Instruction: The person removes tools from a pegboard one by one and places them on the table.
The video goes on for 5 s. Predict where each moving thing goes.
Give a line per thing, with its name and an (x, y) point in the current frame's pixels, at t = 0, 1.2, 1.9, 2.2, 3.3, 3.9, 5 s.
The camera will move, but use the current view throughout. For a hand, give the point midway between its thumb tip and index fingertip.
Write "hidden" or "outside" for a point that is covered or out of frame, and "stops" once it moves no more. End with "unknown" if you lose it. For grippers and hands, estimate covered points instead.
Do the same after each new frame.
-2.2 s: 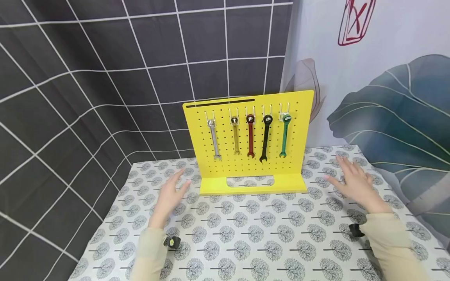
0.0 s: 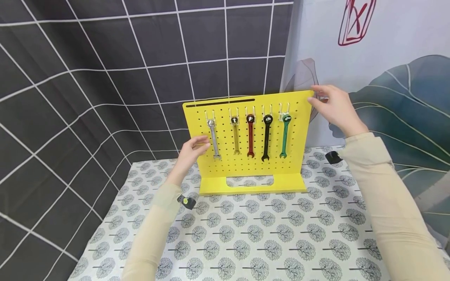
silver wrench: (214, 140) (217, 141) (220, 142) (219, 144) (215, 139) (218, 143) (197, 152)
left hand: (211, 140) (216, 134) (221, 137) (221, 138) (218, 133) (222, 139) (200, 146)

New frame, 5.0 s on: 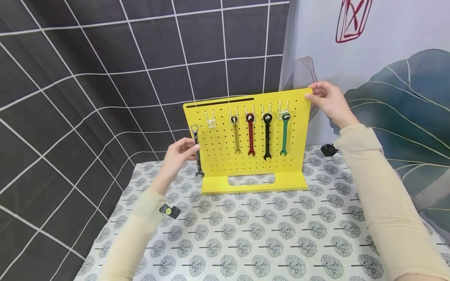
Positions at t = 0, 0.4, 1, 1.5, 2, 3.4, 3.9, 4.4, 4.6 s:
silver wrench: (198, 151) (187, 156) (187, 168) (192, 174) (195, 182) (192, 188) stops
left hand: (200, 145) (189, 150) (190, 161) (194, 168) (196, 172) (196, 182) stops

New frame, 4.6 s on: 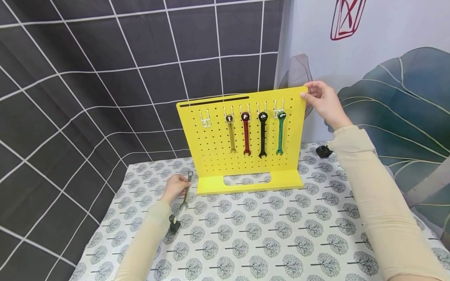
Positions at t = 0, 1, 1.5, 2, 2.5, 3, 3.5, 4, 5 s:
left hand: (191, 184) (189, 172) (194, 160) (206, 150) (218, 144) (228, 137) (232, 133) (236, 130) (237, 130)

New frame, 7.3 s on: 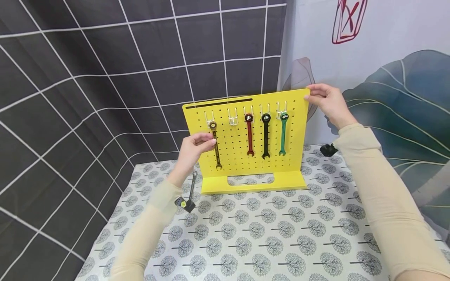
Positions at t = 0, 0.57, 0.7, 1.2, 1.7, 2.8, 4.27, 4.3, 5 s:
gold wrench: (216, 145) (191, 156) (187, 158) (182, 163) (180, 171) (183, 182) (184, 186) stops
left hand: (217, 139) (191, 151) (187, 152) (183, 156) (181, 164) (185, 176) (187, 181) stops

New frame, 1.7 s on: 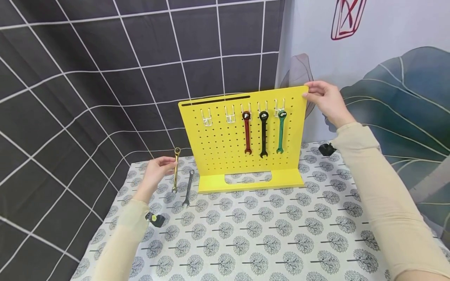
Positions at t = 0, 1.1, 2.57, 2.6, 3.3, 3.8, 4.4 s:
gold wrench: (176, 170) (179, 181) (180, 186) stops
left hand: (178, 163) (182, 175) (184, 180) stops

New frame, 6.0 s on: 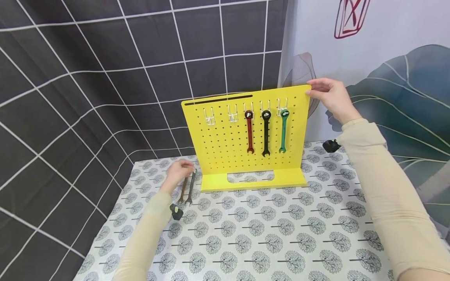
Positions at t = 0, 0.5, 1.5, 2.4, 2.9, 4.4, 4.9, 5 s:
left hand: (196, 167) (208, 157) (229, 145) (243, 142) (245, 135) (255, 128) stops

